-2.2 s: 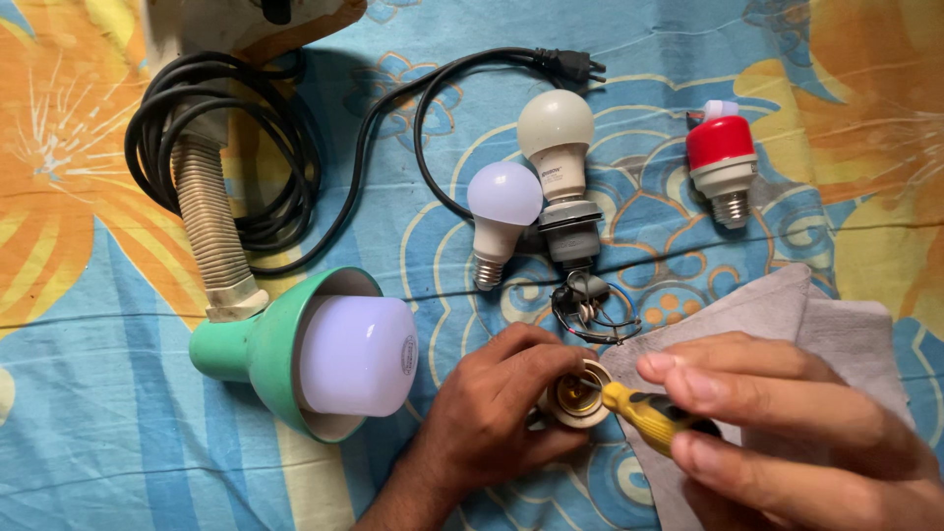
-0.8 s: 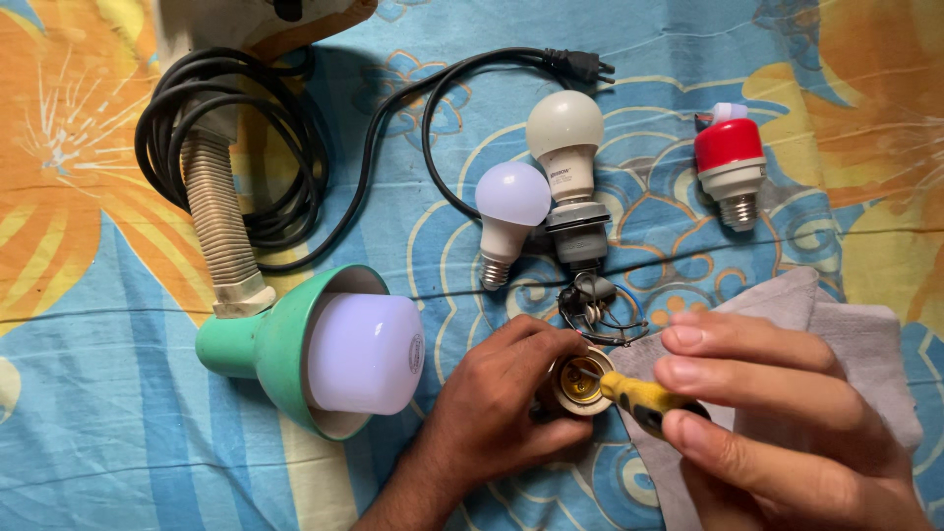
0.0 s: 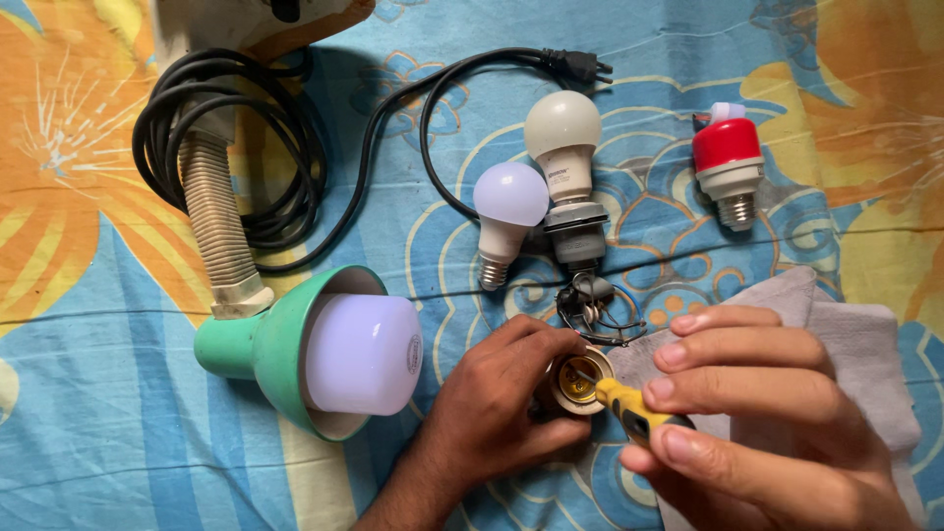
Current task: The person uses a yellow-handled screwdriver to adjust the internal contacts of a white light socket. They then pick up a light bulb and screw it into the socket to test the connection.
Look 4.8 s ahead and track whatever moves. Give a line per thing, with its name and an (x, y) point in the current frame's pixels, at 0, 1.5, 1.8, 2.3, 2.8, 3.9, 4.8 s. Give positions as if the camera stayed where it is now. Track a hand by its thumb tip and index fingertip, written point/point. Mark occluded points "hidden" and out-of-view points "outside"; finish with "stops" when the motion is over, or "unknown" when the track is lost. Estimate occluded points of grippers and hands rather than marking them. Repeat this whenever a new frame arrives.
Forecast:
right hand: (618, 439)/(682, 428) (619, 446)/(669, 437) (621, 440)/(675, 423) (617, 445)/(669, 427) (618, 432)/(669, 415) (619, 434)/(661, 409) (611, 426)/(647, 385)

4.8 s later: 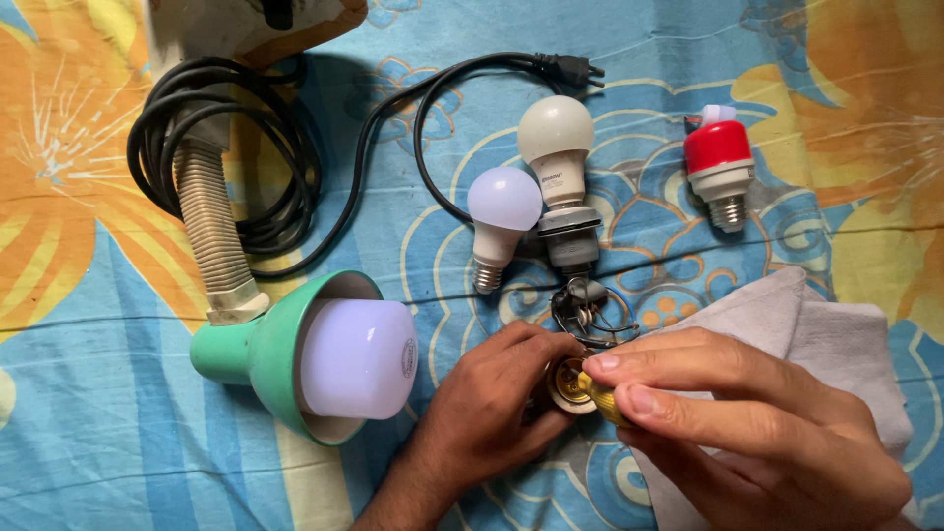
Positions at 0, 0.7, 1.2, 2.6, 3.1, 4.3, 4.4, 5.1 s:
yellow-handled screwdriver: (603, 395) (716, 358) (672, 332) (626, 297) stops
white plug-in light socket: (572, 383) (579, 386) (582, 393) (586, 362) (596, 363) (699, 199) (686, 200) (668, 178)
small bluish-white LED bulb: (500, 220) (500, 220) (500, 220) (500, 220) (500, 220) (500, 220) (497, 220) (455, 183)
left hand: (577, 408)/(576, 350) (575, 421)/(577, 350) (584, 433)/(577, 362) (603, 415)/(558, 319) (583, 407)/(582, 330) (596, 383)/(546, 283) (594, 380)/(538, 276) (556, 397)/(554, 277)
right hand: (601, 422)/(633, 379) (758, 374)/(803, 313) (665, 313)/(661, 275) (696, 344)/(702, 258) (700, 215)/(735, 128) (684, 216)/(717, 178) (676, 230)/(704, 183) (587, 320)/(588, 230)

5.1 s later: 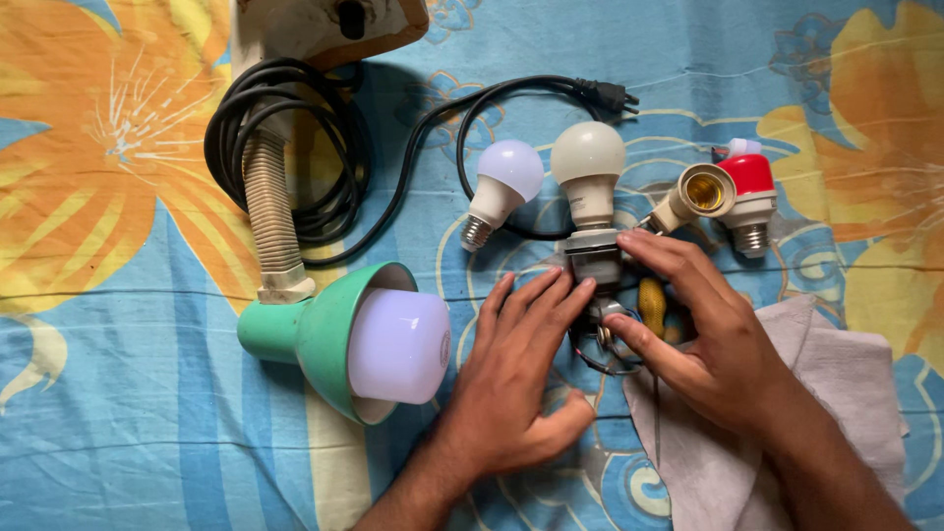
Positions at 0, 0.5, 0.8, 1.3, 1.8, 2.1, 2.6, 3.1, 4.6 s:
large white light bulb: (588, 167) (678, 213) (685, 329) (698, 360) (688, 383) (688, 387) (681, 360) (684, 361) (689, 362)
grey and black clip-on bulb holder: (594, 265) (606, 301) (578, 347) (573, 363) (576, 377) (576, 378) (572, 371) stops
left hand: (581, 397)/(588, 282) (602, 391)/(583, 321) (611, 393)/(559, 342) (610, 402)/(570, 320) (607, 407)/(597, 330) (607, 412)/(606, 331) (621, 400)/(595, 322) stops
right hand: (615, 325)/(623, 241) (645, 339)/(658, 307) (624, 367)/(699, 289) (629, 405)/(697, 265) (602, 398)/(676, 307) (606, 402)/(674, 314) (648, 419)/(720, 290) (686, 425)/(732, 272) (704, 412)/(747, 283)

